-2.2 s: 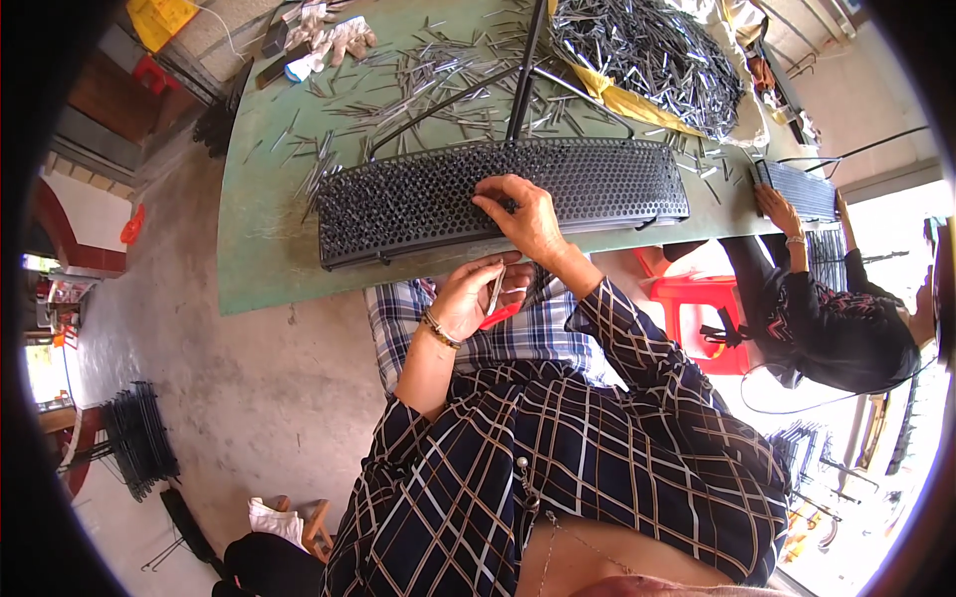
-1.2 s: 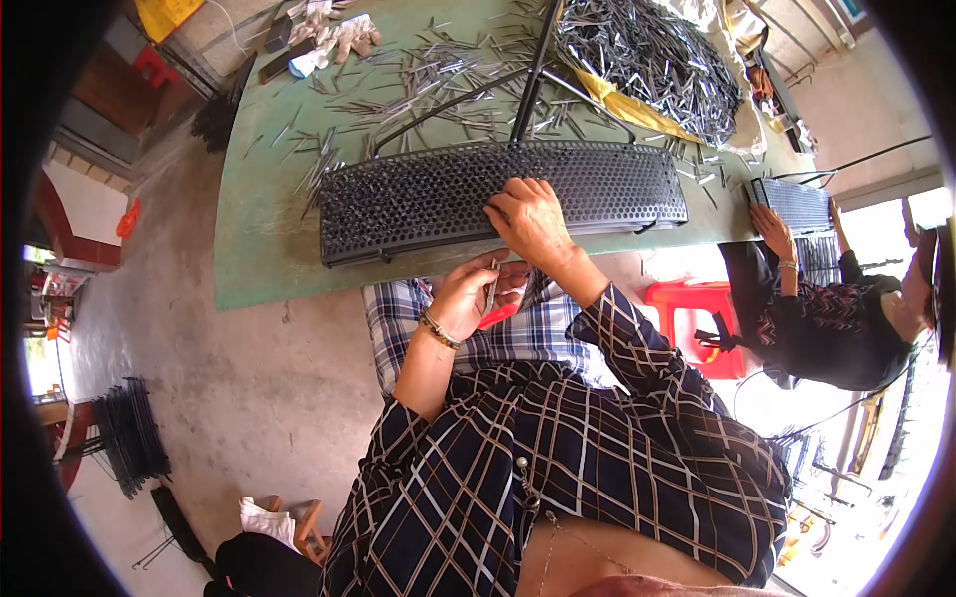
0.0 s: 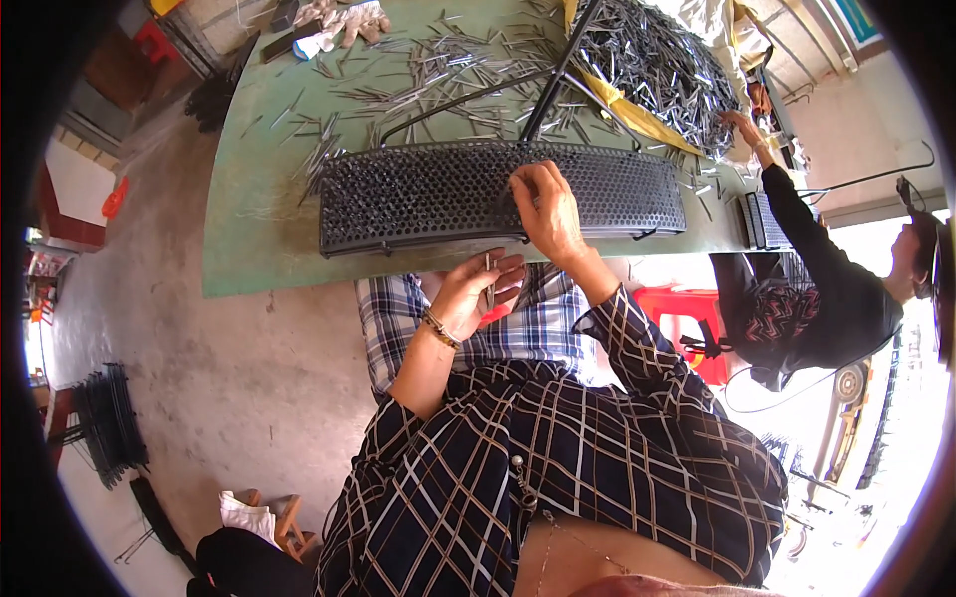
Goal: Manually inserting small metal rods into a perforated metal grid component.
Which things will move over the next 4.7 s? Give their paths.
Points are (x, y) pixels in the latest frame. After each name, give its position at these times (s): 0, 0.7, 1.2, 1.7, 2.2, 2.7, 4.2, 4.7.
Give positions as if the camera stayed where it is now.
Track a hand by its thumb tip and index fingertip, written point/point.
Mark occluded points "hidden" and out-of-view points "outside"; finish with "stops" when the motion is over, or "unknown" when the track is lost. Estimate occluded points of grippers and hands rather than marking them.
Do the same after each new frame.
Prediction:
left hand: (496, 269)/(508, 254) (499, 270)/(510, 258) (490, 274)/(498, 247) (497, 276)/(488, 241) (504, 276)/(518, 257) (500, 271)/(506, 247) (410, 255)/(410, 236) (357, 252)/(352, 236)
right hand: (517, 184)/(519, 180) (512, 203)/(512, 193) (509, 234)/(512, 226) (500, 267)/(496, 263) (525, 190)/(530, 177) (509, 206)/(510, 194) (516, 202)/(517, 191) (533, 197)/(535, 183)

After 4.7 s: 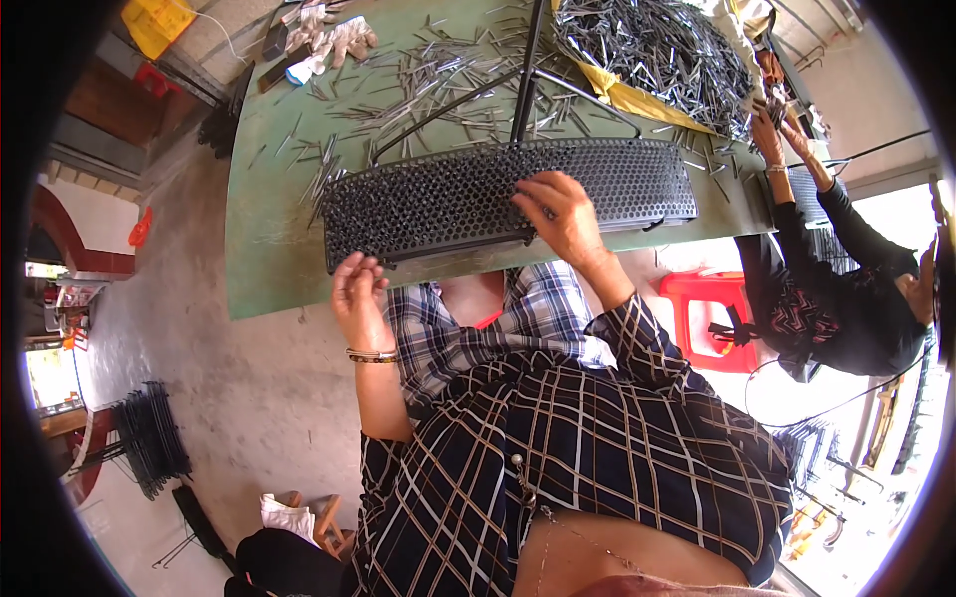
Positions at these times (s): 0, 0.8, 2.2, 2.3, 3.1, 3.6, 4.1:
black perforated metal rack: (505, 194) (507, 197) (470, 237) (469, 241) (473, 266) (467, 278) (465, 278)
left hand: (363, 269)/(357, 255) (324, 255)/(321, 250) (282, 289)/(281, 282) (283, 292)/(281, 284) (279, 301)/(279, 295) (274, 311)/(274, 306) (275, 315)/(275, 308)
right hand: (528, 199)/(529, 185) (692, 185)/(685, 191) (609, 42)/(627, 37) (612, 35)/(629, 36) (624, 33)/(641, 35) (604, 4)/(640, 9) (612, 9)/(644, 3)

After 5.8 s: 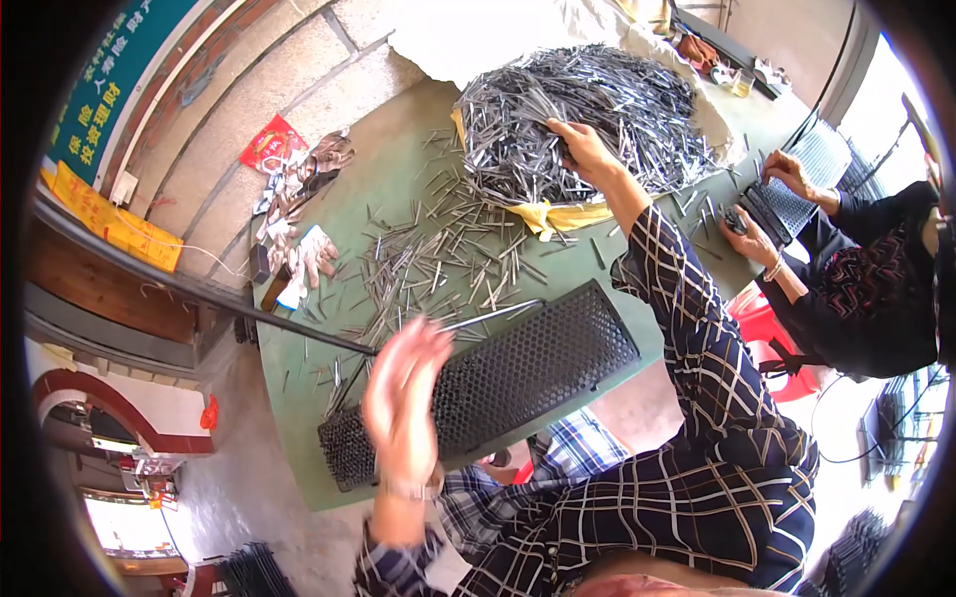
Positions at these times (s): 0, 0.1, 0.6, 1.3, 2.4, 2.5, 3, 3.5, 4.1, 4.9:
thick bundle of metal rods: (541, 116) (521, 122) (486, 172) (457, 190) (470, 216) (487, 221) (533, 392) (496, 457) (503, 449) (501, 445)
left hand: (399, 382)/(399, 352) (481, 221)/(488, 218) (475, 155)/(493, 160) (432, 152)/(439, 157) (488, 199)/(488, 202) (484, 199)/(490, 205) (540, 364)/(552, 367) (506, 450)/(514, 443) (509, 441)/(518, 429) (511, 442)/(520, 431)
right hand: (555, 115)/(552, 127) (541, 130)/(536, 141) (480, 183)/(476, 186) (521, 174)/(512, 193) (516, 207)/(491, 207) (530, 209)/(499, 207) (535, 292)/(490, 308) (502, 390)/(484, 396) (480, 325)/(467, 326) (466, 343)/(456, 323)

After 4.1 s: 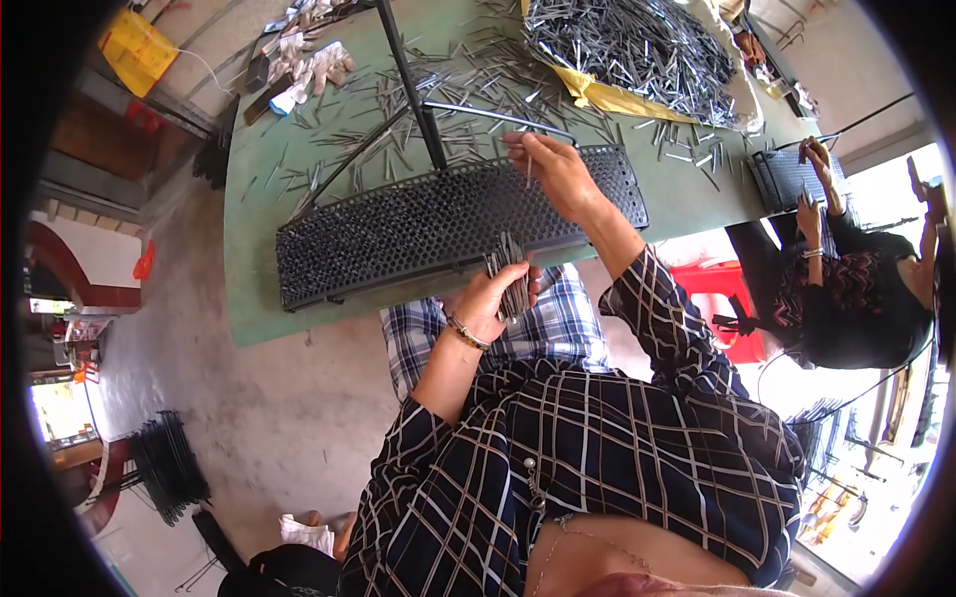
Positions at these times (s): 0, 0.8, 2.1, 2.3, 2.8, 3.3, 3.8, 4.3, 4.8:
right hand: (530, 136)/(510, 138) (509, 151)/(505, 129) (523, 231)/(522, 232) (529, 209)/(524, 211) (533, 146)/(528, 138) (532, 146)/(528, 138) (524, 156)/(520, 146) (525, 163)/(525, 154) (522, 216)/(524, 224)

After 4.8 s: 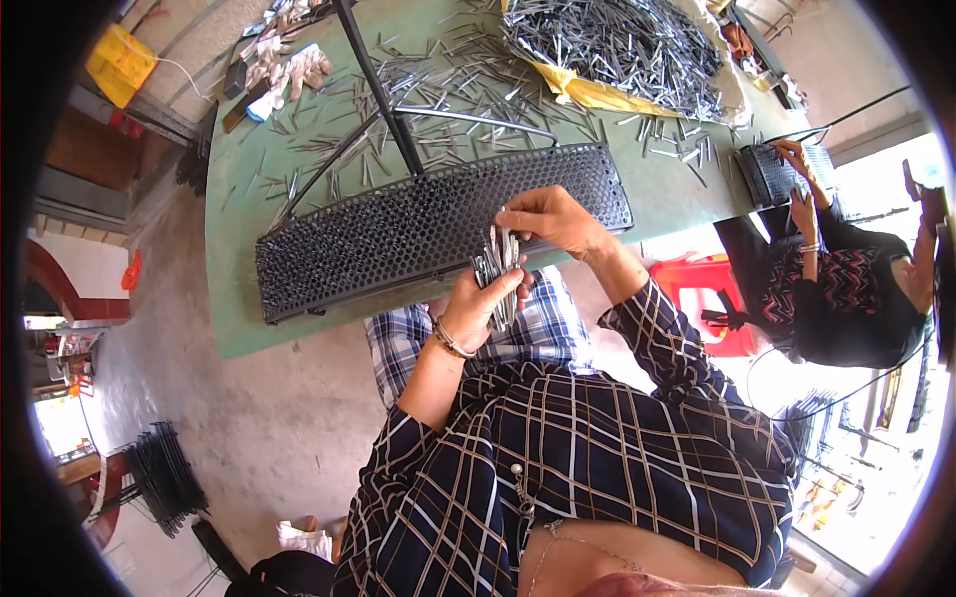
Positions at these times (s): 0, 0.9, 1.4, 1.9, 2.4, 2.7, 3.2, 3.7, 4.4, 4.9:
right hand: (502, 221)/(505, 228) (534, 144)/(533, 136) unknown

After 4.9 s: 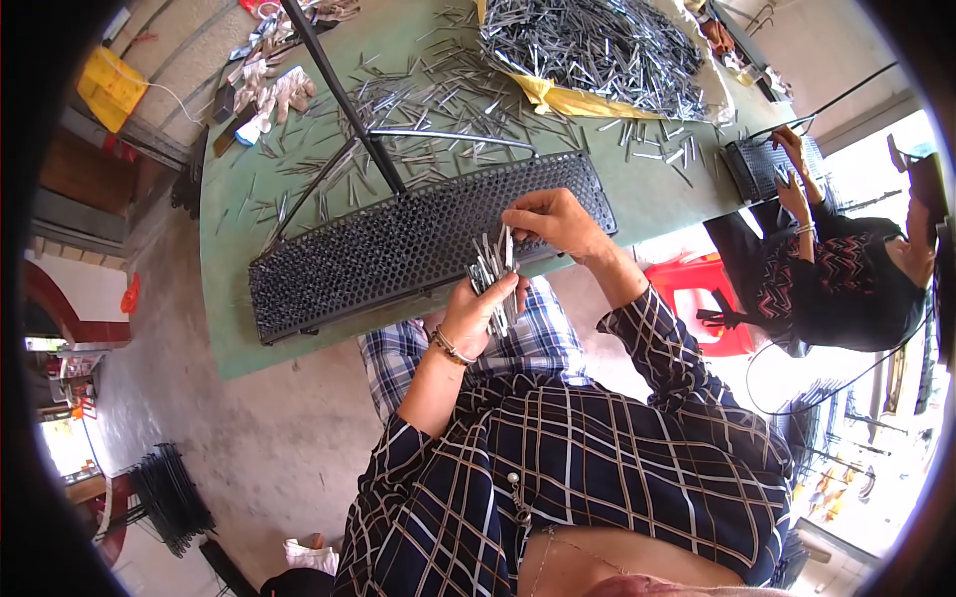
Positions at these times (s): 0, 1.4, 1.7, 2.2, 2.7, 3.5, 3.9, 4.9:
thick bundle of metal rods: (496, 279) hidden hidden (498, 289) (500, 277) (508, 280) (508, 276) (513, 288)
right hand: (510, 216)/(508, 220) (531, 154)/(528, 144) (529, 165)/(526, 156) (526, 169)/(523, 159) (510, 244)/(511, 246) (528, 166)/(529, 155) (509, 233)/(512, 229) (538, 160)/(538, 149)

